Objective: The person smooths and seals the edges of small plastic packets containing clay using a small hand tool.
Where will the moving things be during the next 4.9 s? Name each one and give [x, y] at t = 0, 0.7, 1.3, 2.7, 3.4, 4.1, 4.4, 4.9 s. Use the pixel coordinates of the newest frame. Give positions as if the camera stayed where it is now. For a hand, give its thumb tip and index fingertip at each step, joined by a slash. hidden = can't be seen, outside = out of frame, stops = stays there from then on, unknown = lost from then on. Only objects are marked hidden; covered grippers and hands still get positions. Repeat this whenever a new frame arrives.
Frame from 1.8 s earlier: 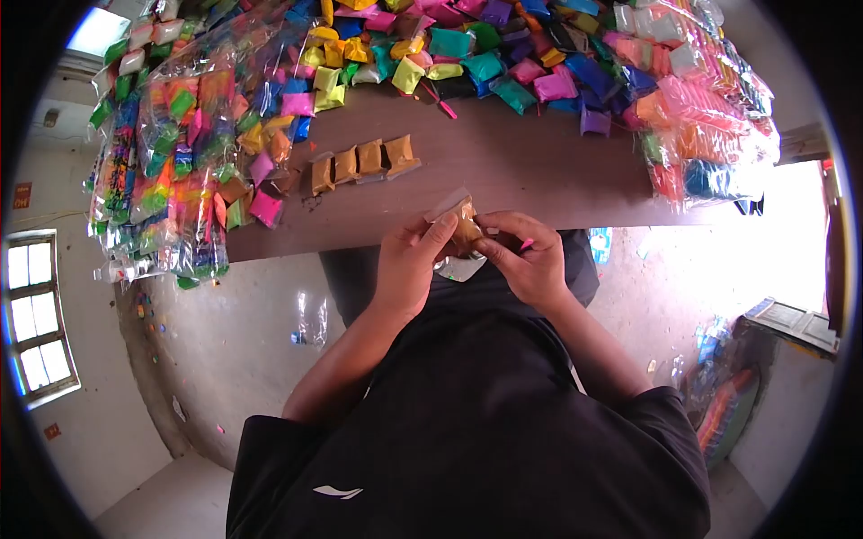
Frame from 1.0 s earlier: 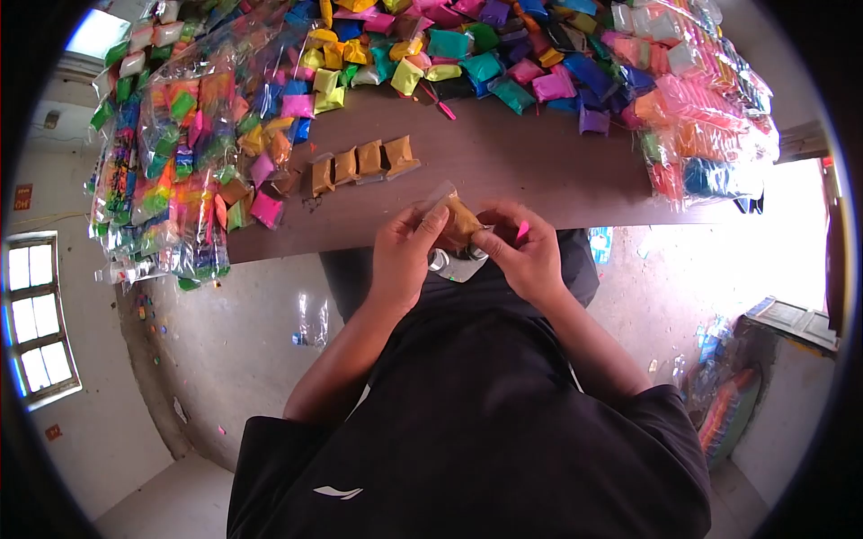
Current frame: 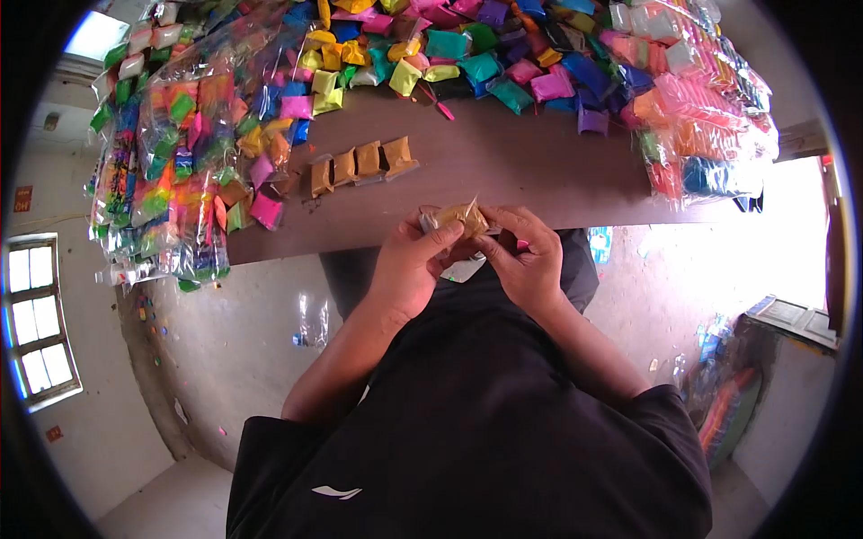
tan clay packet: [458, 221] [467, 245] [466, 240] [476, 248] [474, 242] [473, 250] [470, 245] [471, 241]
small pink hand tool: [522, 244] [521, 247] [520, 250] [507, 253] [511, 250] [508, 253] [512, 248] [518, 241]
left hand: [454, 224]/[461, 206] [460, 232]/[473, 239] [464, 236]/[458, 212] [456, 241]/[458, 239] [450, 236]/[454, 242] [452, 235]/[455, 241] [447, 238]/[451, 246] [441, 234]/[443, 248]
right hand: [479, 243]/[485, 210] [487, 248]/[480, 227] [486, 245]/[476, 218] [477, 263]/[470, 228] [477, 258]/[475, 222] [480, 262]/[474, 232] [478, 257]/[472, 226] [483, 253]/[478, 222]

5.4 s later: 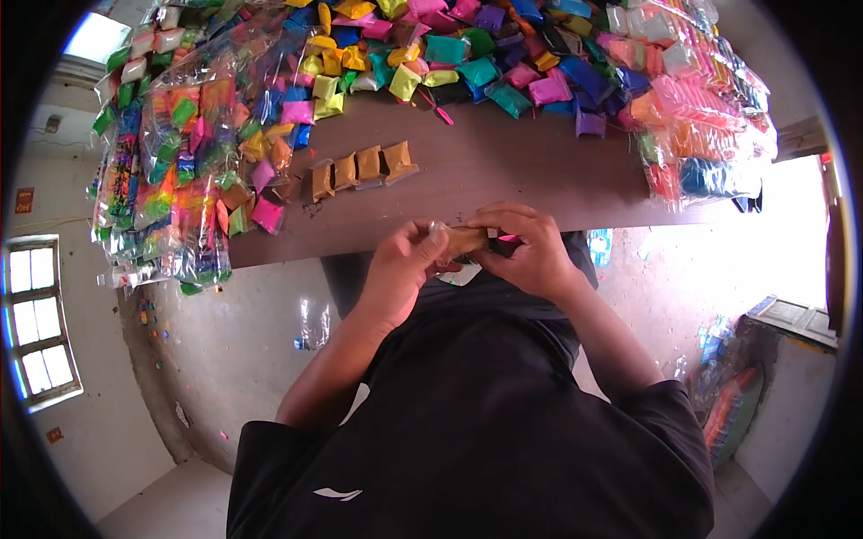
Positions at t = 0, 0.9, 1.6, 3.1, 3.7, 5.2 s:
tan clay packet: [462, 241] [465, 236] [462, 233] [452, 203] [452, 207] hidden
small pink hand tool: [508, 239] [516, 226] [509, 225] [472, 208] [466, 201] [502, 188]
left hand: [443, 232]/[449, 237] [461, 250]/[459, 233] [442, 226]/[449, 219] [458, 215]/[442, 195] [460, 216]/[442, 197] [442, 145]/[421, 139]
right hand: [481, 253]/[476, 222] [472, 249]/[476, 233] [471, 251]/[477, 208] [487, 211]/[485, 209] [475, 208]/[470, 201] [495, 193]/[496, 183]

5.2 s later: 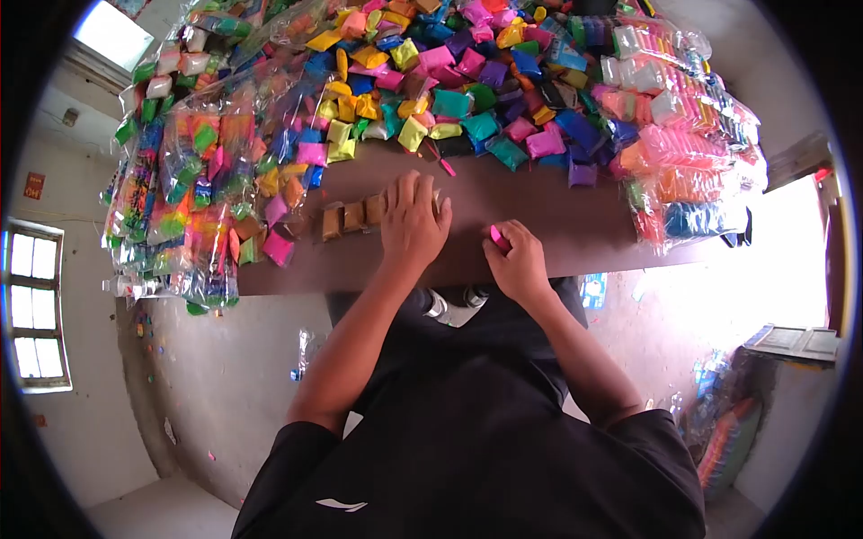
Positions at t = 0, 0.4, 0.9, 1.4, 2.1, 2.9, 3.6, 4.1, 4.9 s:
small pink hand tool: [498, 237] [493, 235] [514, 76] [569, 110] [558, 223] [562, 187] [525, 177] [522, 179] [515, 251]
brown clay packet: hidden hidden hidden [549, 109] [501, 188] [522, 166] [526, 146] [529, 134] [529, 134]
purple clay packet: hidden hidden hidden [516, 108] [468, 179] hidden hidden hidden hidden
tan clay packet: hidden hidden [425, 1] [425, 1] [425, 1] [425, 1] [425, 1] outside [444, 241]
left hand: [444, 197]/[425, 190] [456, 201]/[435, 186] [446, 220]/[421, 194] [438, 222]/[414, 178] [482, 192]/[494, 173] [475, 136]/[457, 110] [393, 56]/[378, 41] outside [438, 241]/[449, 229]
right hand: [491, 242]/[492, 232] [488, 238]/[490, 233] [511, 83]/[515, 69] [545, 106]/[540, 108] [530, 210]/[527, 201] [540, 181]/[541, 180] [522, 177]/[522, 170] [520, 179]/[521, 168] [473, 257]/[468, 222]

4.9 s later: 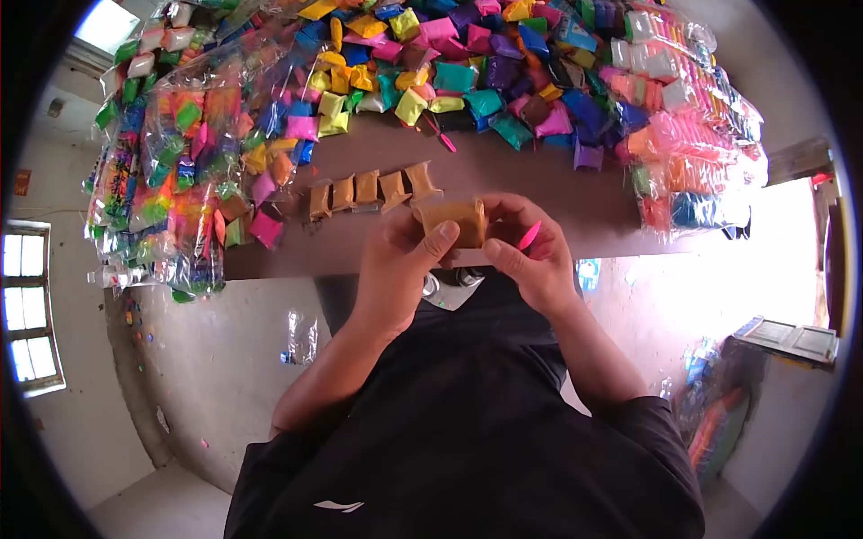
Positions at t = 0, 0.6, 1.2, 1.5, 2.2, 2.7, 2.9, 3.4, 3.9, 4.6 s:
small pink hand tool: [530, 236] [550, 290] [545, 314] [548, 298] [544, 288] [534, 285] [533, 281] [535, 276] [534, 275] [526, 306]
tan clay packet: [452, 222] [472, 278] [474, 298] [488, 309] [479, 284] [485, 272] [484, 271] [484, 272] [485, 270] [467, 254]
left hand: [447, 223]/[457, 209] [444, 286]/[466, 268] [462, 314]/[450, 268] [456, 307]/[462, 280] [428, 273]/[424, 257] [471, 307]/[459, 286] [474, 307]/[462, 292] [473, 300]/[458, 291] [475, 298]/[461, 291] [458, 287]/[443, 282]
right hand: [485, 241]/[479, 203] [493, 281]/[495, 257] [499, 279]/[498, 280] [501, 277]/[494, 277] [503, 267]/[503, 263] [513, 253]/[513, 245] [513, 253]/[511, 245] [509, 254]/[510, 247] [509, 250]/[510, 244] [484, 282]/[493, 271]

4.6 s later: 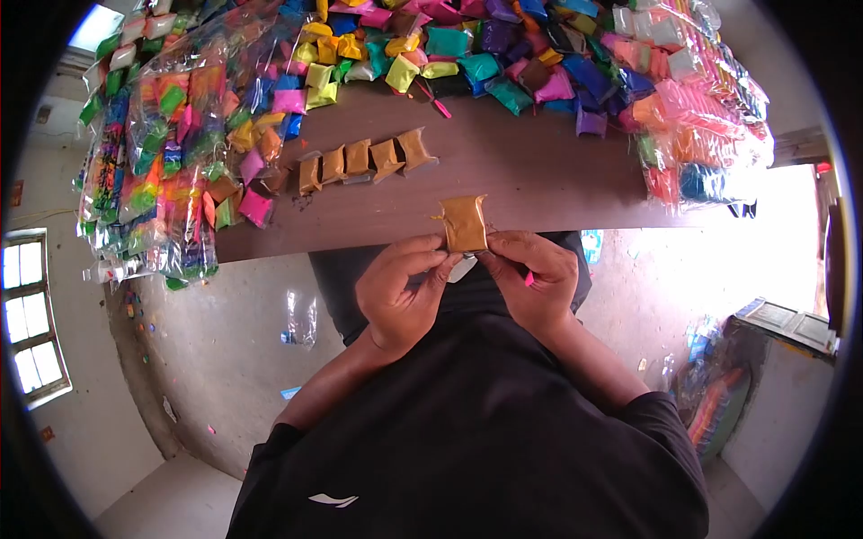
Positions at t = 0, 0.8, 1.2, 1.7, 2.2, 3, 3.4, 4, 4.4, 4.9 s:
small pink hand tool: [529, 279] [520, 213] [525, 185] [466, 119] [463, 131] [532, 155] [529, 156] [530, 159] [528, 162] [524, 169]
tan clay packet: [464, 224] [458, 204] [471, 188] [447, 143] [439, 151] stops
dark brown clay packet: hidden hidden hidden [401, 20] [401, 20] [420, 19] hidden hidden hidden hidden
left hand: [455, 259]/[439, 254] [424, 226]/[439, 222] [433, 236]/[454, 239] [415, 171]/[403, 123] [411, 176]/[406, 132] [424, 34]/[400, 20] [519, 19]/outside outside outside outside
right hand: [483, 253]/[492, 242] [484, 219]/[484, 191] [493, 192]/[485, 180] [450, 127]/[462, 117] [449, 141]/[457, 126] [528, 151]/[528, 140] [527, 152]/[528, 143] [529, 152]/[528, 139] [527, 151]/[527, 139] [523, 167]/[523, 144]

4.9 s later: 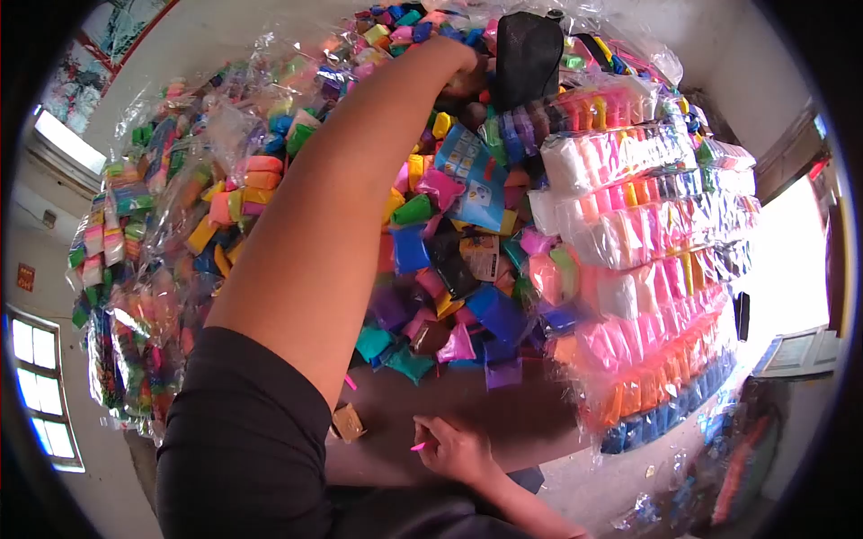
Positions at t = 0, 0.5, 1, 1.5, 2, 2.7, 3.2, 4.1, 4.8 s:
small pink hand tool: [419, 446] [421, 441] [427, 441] [426, 438] [408, 495] outside outside [363, 518] [346, 532]
tan clay packet: hidden hidden [229, 257] [190, 518] [357, 531] [345, 535] outside [346, 524] [335, 535]
blue printed card: [471, 175] [471, 175] [331, 248] hidden hidden hidden hidden hidden hidden
left hand: [452, 97]/[454, 82] [439, 113]/[438, 86] [269, 260]/[254, 246] [196, 507]/[195, 513] [364, 534]/[343, 522] outside/[342, 524] [330, 535]/[340, 525] [337, 515]/[342, 515] [322, 526]/[325, 523]
right hand: [422, 440]/[418, 422] [422, 438]/[420, 424] [429, 434]/[423, 424] [412, 436]/[412, 431] outside/[354, 525] outside outside/[356, 532] [367, 524]/[368, 523] [360, 535]/[356, 533]

